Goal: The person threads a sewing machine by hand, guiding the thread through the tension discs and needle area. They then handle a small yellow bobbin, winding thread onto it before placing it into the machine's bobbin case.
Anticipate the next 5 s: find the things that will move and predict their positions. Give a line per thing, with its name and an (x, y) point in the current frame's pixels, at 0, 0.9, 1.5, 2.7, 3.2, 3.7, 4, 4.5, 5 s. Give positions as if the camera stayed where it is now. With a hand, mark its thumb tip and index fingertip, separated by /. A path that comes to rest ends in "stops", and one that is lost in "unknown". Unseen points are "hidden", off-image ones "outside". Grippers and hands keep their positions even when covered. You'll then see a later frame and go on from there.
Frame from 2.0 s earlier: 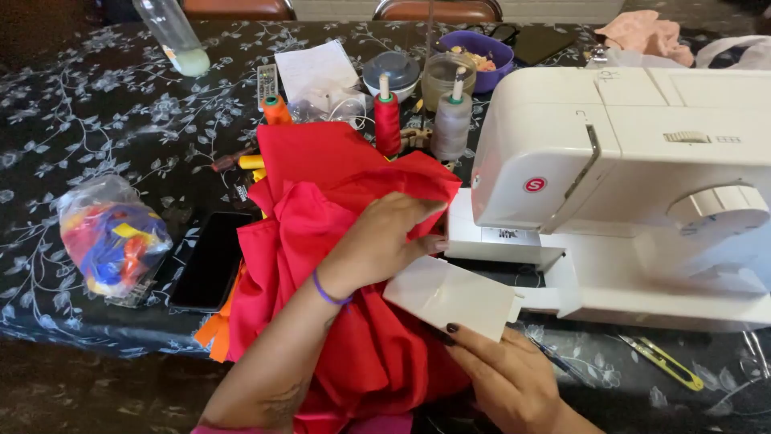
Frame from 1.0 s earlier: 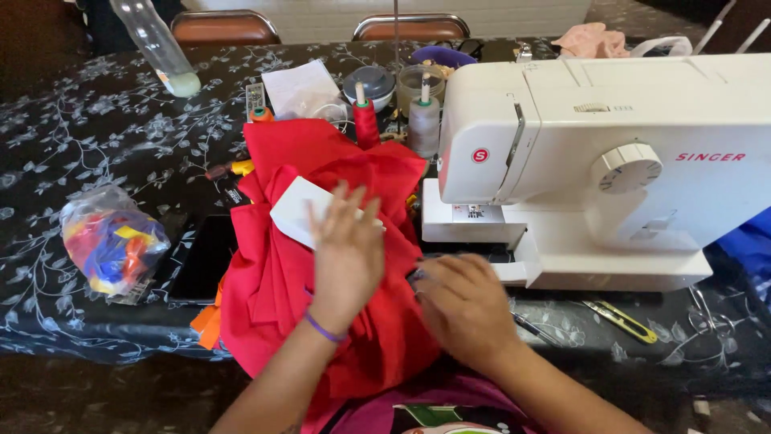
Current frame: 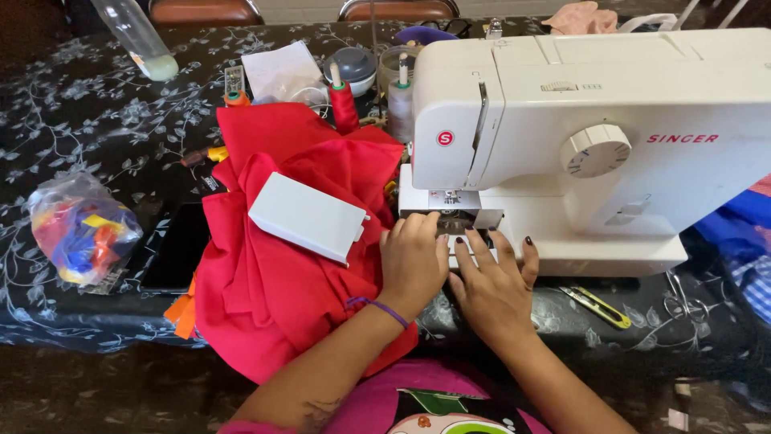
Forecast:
metal bobbin case: (453, 224) (456, 264) (458, 295) (422, 279) stops
small yellow bobbin: hidden hidden hidden (468, 289) (460, 299) (423, 289) (413, 284) (398, 293) hidden
left hand: (446, 242)/(439, 215) (452, 220)/(447, 222) (457, 297)/(451, 285) (421, 290)/(423, 275) (443, 295)/(451, 275) (420, 293)/(423, 275) (407, 286)/(408, 269) (393, 297)/(396, 279) (389, 310)/(394, 291)
right hand: (448, 270)/(461, 244) (452, 271)/(462, 246) (464, 283)/(446, 281) (473, 296)/(475, 266) (459, 314)/(466, 282) (534, 285)/(535, 280) (495, 266)/(479, 253) (425, 229)/(449, 195) (534, 105)/(528, 84)

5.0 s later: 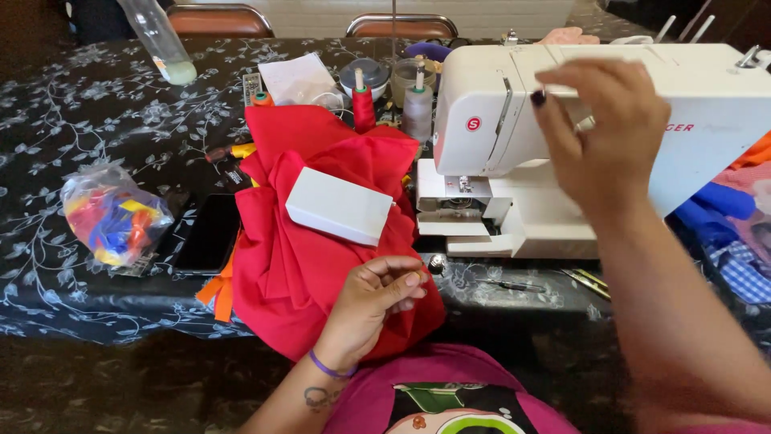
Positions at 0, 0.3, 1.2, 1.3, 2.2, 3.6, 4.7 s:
small yellow bobbin: hidden hidden (441, 302) (465, 349) (448, 400) (418, 345) (428, 321)
red thread strand: (538, 87) (489, 42) (515, 235) (516, 325) (528, 341) hidden (467, 324)
left hand: (416, 277)/(418, 263) (431, 287)/(434, 270) (443, 312)/(448, 278) (466, 366)/(479, 282) (439, 414)/(465, 393) (416, 347)/(429, 336) (425, 325)/(432, 311)
right hand: (547, 93)/(542, 76) (497, 44)/(527, 69) (529, 357)/(498, 338) outside/(501, 423) (599, 304)/(590, 271) (570, 315)/(572, 291) (505, 324)/(488, 325)

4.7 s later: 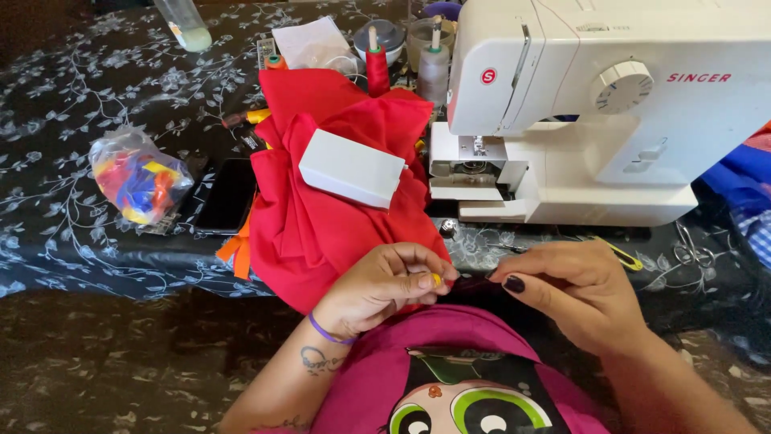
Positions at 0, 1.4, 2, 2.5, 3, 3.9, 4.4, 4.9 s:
small yellow bobbin: (436, 280) (480, 286) (480, 298) (494, 311) (491, 293) (492, 291) (456, 253) (454, 257)
red thread strand: (475, 282) (498, 279) (501, 266) (507, 287) (501, 291) (502, 290) (505, 287) (508, 285)
left hand: (432, 282)/(440, 271) (474, 284)/(485, 282) (475, 299)/(487, 293) (493, 321)/(500, 302) (492, 300)/(499, 282) (494, 299)/(495, 277) (448, 257)/(453, 239) (446, 263)/(448, 240)
right hand: (513, 280)/(495, 281) (520, 277)/(505, 285) (526, 248)/(517, 258) (520, 267)/(515, 294) (508, 286)/(515, 311) (496, 323)/(513, 328) (544, 282)/(545, 304) (505, 285)/(500, 286)

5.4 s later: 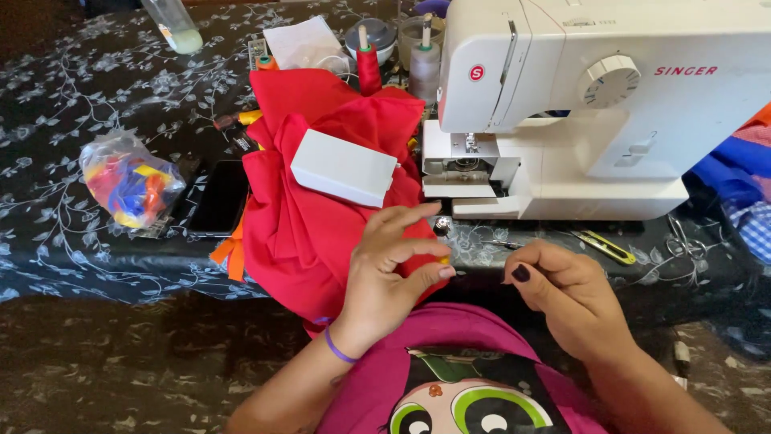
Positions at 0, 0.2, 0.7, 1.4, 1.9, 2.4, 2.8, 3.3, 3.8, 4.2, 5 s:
small yellow bobbin: (445, 262) (470, 301) (468, 288) (468, 301) (480, 287) (480, 293) (472, 284) (464, 279) (467, 288) (466, 288) (475, 285)
red thread strand: (504, 277) (496, 284) (483, 280) (510, 293) hidden hidden hidden (486, 268) (521, 271) (480, 283) hidden
left hand: (452, 264)/(448, 254) (479, 313)/(480, 292) (475, 300)/(474, 278) (475, 313)/(475, 297) (488, 297)/(485, 276) (483, 305)/(485, 283) (476, 297)/(478, 271) (461, 280)/(470, 267) (462, 286)/(472, 280) (462, 287)/(473, 279) (467, 279)/(473, 268)
right hand: (519, 267)/(508, 285) (515, 270)/(502, 286) (510, 273)/(494, 276) (578, 248)/(486, 240) (520, 300)/(475, 246) (529, 300)/(508, 292) (508, 282)/(489, 244) (510, 268)/(502, 260) (571, 254)/(567, 254) (494, 278)/(484, 266) (497, 281)/(483, 270)

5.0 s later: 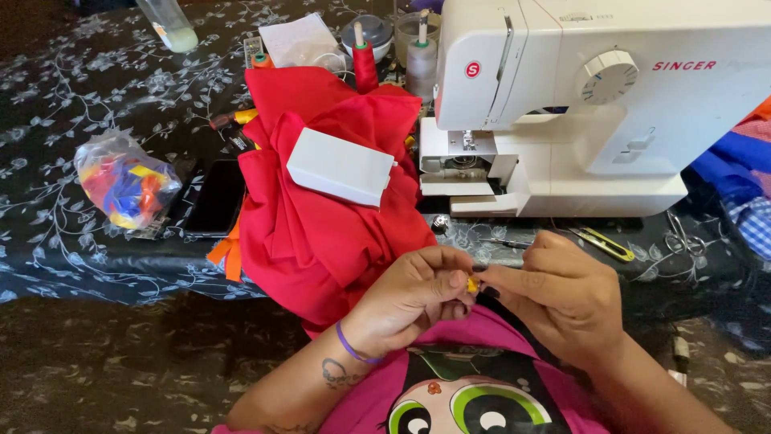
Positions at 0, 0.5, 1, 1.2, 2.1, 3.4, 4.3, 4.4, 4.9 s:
small yellow bobbin: (472, 285) (483, 295) (488, 298) (488, 310) (481, 285) (477, 273) (473, 271) (469, 267) (476, 279)
red thread strand: hidden hidden (558, 182) (555, 182) (548, 123) (542, 105) (520, 89) (518, 87) (516, 82)
left hand: (464, 278)/(471, 267) (466, 283)/(477, 279) (475, 309)/(485, 305) (474, 312)/(491, 309) (478, 298)/(479, 273) (474, 282)/(473, 294) (471, 279)/(468, 286) (463, 275)/(461, 285) (470, 289)/(465, 292)
right hand: (495, 281)/(480, 270) (504, 288)/(494, 278) (511, 290)/(496, 284) (511, 303)/(492, 294) (497, 283)/(484, 281) (493, 281)/(483, 280) (481, 285)/(473, 287) (484, 289)/(474, 283) (496, 269)/(488, 262)

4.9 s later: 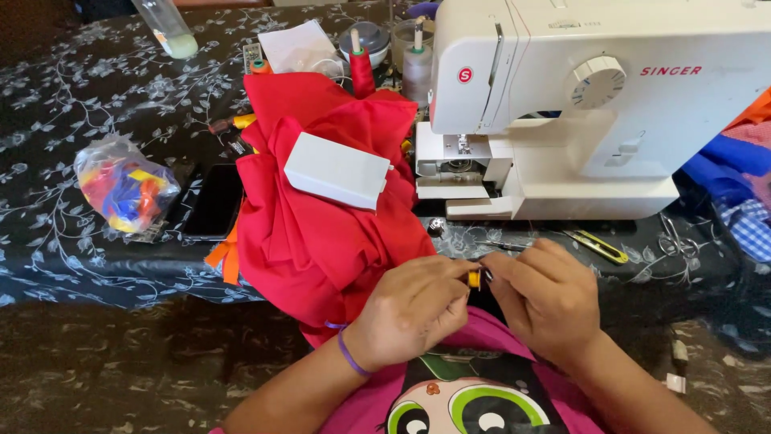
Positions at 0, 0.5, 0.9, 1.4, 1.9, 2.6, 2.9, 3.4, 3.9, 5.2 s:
small yellow bobbin: (475, 278) (485, 291) (473, 274) (474, 275) (477, 283) (510, 295) (557, 245) (758, 162) outside hidden
red thread strand: (512, 84) (513, 81) (514, 82) (515, 78) hidden hidden hidden hidden hidden outside
left hand: (468, 288)/(464, 291) (478, 301)/(473, 304) (467, 284)/(461, 288) (466, 285)/(460, 290) (465, 290)/(462, 299) (501, 308)/(490, 310) (544, 258)/(542, 261) (734, 163)/(728, 169) outside outside
right hand: (494, 268)/(486, 261) (497, 261)/(490, 262) (479, 291)/(483, 297) (478, 300)/(473, 299) (485, 288)/(487, 294) (530, 280)/(523, 276) (558, 283)/(553, 271) (744, 175)/(770, 142) outside outside

